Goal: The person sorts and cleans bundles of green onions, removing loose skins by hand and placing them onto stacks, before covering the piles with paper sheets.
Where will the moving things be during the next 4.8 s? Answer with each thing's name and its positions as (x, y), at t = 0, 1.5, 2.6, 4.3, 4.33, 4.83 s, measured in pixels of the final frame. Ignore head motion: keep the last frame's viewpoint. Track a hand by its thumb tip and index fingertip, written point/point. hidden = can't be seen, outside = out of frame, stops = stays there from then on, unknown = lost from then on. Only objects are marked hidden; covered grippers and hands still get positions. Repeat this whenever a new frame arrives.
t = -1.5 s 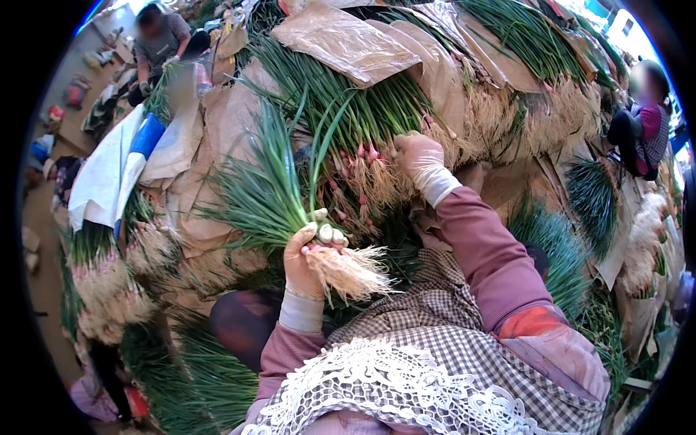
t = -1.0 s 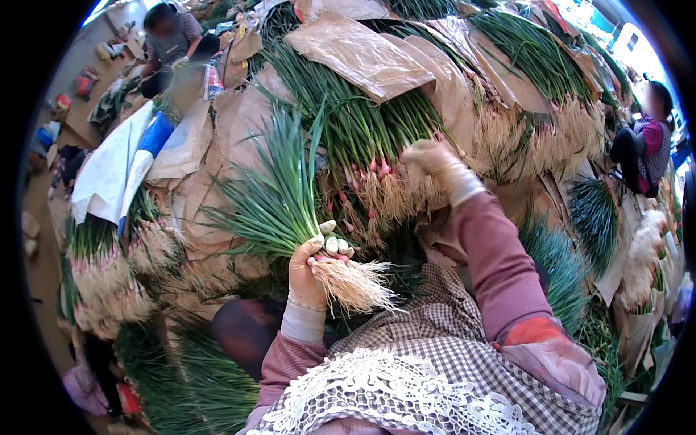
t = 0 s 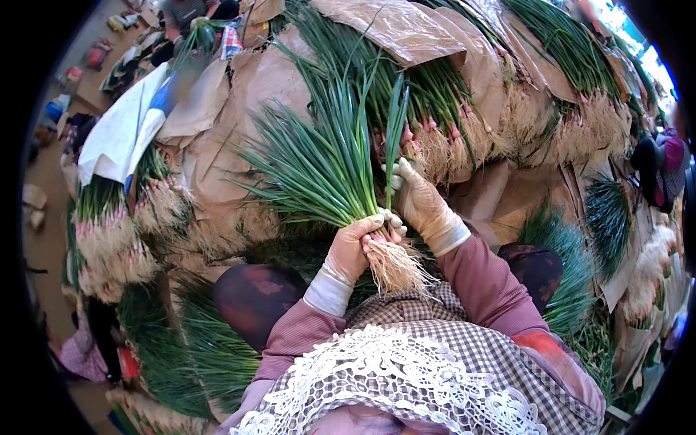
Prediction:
bunch of green onions: (346, 202) (306, 203) (330, 213) (315, 221) (316, 220) (364, 229)
left hand: (376, 218)/(392, 216) (281, 226)/(276, 222) (292, 234)/(282, 222) (279, 241)/(262, 216) (278, 240)/(262, 215) (302, 271)/(293, 263)
right hand: (401, 160)/(388, 162) (302, 233)/(303, 218) (341, 303)/(326, 289) (376, 327)/(368, 325) (383, 312)/(377, 304) (314, 255)/(295, 251)

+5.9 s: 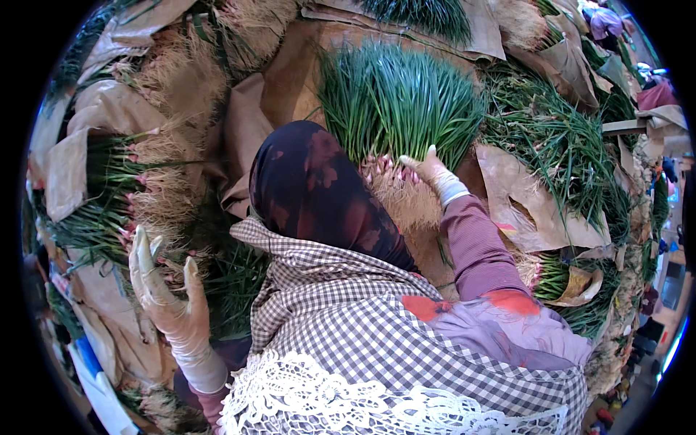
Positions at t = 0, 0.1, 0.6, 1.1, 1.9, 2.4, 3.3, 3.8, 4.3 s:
bunch of green onions: (408, 133) (408, 132) (403, 117) (403, 117) hidden hidden hidden hidden hidden
bunch of green onions: hidden hidden hidden hidden (119, 251) (145, 292) (138, 337) (148, 331) (164, 315)
left hand: (184, 262)/(145, 233) (182, 264)/(146, 236) (195, 276)/(174, 247) (193, 294)/(168, 280) (166, 322)/(187, 319) (177, 310)/(183, 300) (157, 359)/(165, 328) (165, 319)/(173, 307) (174, 301)/(183, 294)
right hand: (403, 156)/(439, 142) (407, 156)/(436, 143) (374, 153)/(408, 132) (399, 111)/(416, 101) (154, 260)/(153, 253) (187, 284)/(195, 273) (169, 255)/(175, 242) (146, 248)/(147, 233) (165, 293)/(174, 284)

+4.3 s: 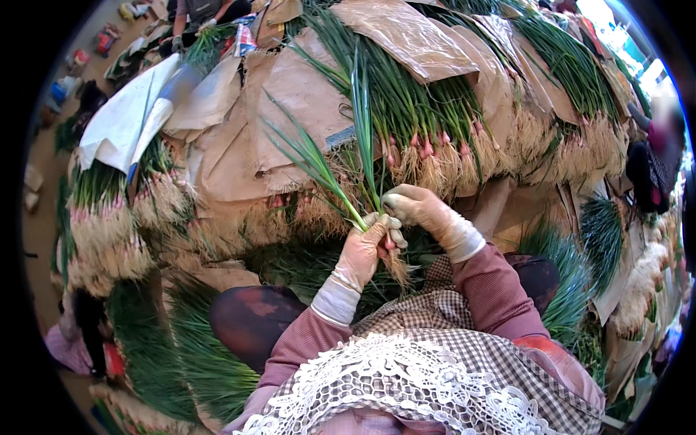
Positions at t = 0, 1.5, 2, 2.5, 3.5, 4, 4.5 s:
left hand: (384, 216)/(394, 224) (379, 208)/(392, 214) (371, 197)/(395, 202) (379, 212)/(393, 221) (380, 213)/(391, 210) (377, 209)/(396, 214) (370, 205)/(379, 233)
right hand: (384, 202)/(385, 206) (386, 232)/(398, 231) (412, 173)/(423, 175) (381, 185)/(385, 195) (416, 230)/(420, 229) (409, 215)/(417, 215) (389, 218)/(393, 222)

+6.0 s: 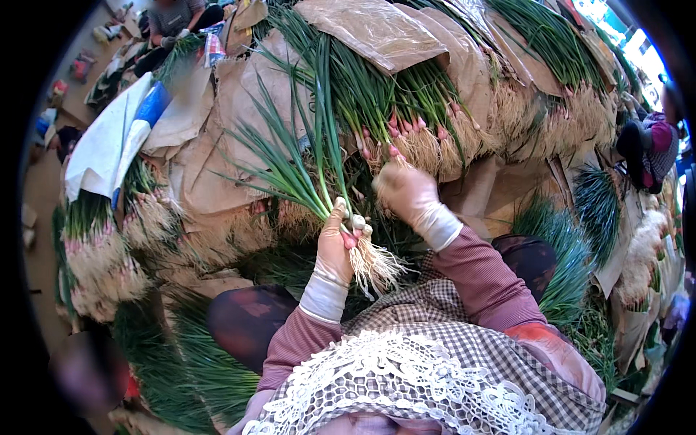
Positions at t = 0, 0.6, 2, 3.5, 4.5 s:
bunch of green onions: (318, 198) (330, 197) (333, 193) (316, 197) (319, 195)
left hand: (338, 203)/(349, 210) (356, 203)/(373, 206) (356, 201)/(371, 205) (346, 199)/(364, 202) (355, 214)/(367, 210)
right hand: (376, 185)/(389, 184) (389, 235)/(394, 237) (391, 206)/(389, 208) (389, 218)/(393, 209) (392, 127)/(399, 124)

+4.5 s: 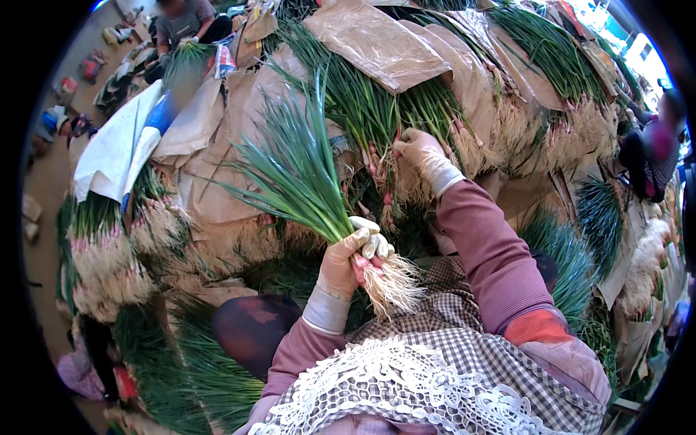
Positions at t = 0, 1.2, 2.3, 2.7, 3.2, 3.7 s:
bunch of green onions: (324, 211) (315, 212) (302, 221) (298, 217) (308, 214) (325, 219)
left hand: (358, 230)/(370, 226) (338, 216)/(350, 221) (321, 224)/(337, 209) (318, 230)/(330, 213) (334, 224)/(349, 222) (360, 227)/(373, 236)
right hand: (395, 144)/(402, 141) (346, 187)/(345, 197) (383, 200)/(398, 198) (389, 185)/(397, 182) (397, 181)/(395, 190) (368, 222)/(356, 217)

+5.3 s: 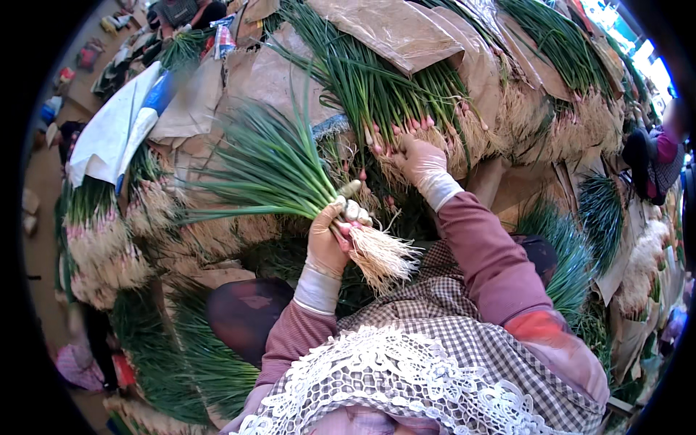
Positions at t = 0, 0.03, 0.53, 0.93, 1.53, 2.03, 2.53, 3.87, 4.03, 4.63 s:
bunch of green onions: (311, 194) (316, 194) (327, 197) (329, 199) (318, 200) (302, 203) (321, 192) (299, 191) (319, 190) (331, 199)
left hand: (339, 202)/(354, 187) (344, 203)/(362, 189) (365, 202)/(376, 199) (360, 208)/(369, 212) (341, 210)/(351, 214) (325, 214)/(345, 182) (357, 203)/(367, 195) (342, 200)/(346, 192) (352, 202)/(361, 195) (361, 210)/(371, 210)
right hand: (397, 157)/(402, 153) (399, 157)/(406, 152) (383, 176)/(381, 185) (384, 174)/(374, 180) (362, 225)/(367, 221) (370, 179)/(383, 174) (377, 207)/(377, 206) (371, 192)/(374, 183) (378, 148)/(388, 140) (362, 177)/(362, 195)

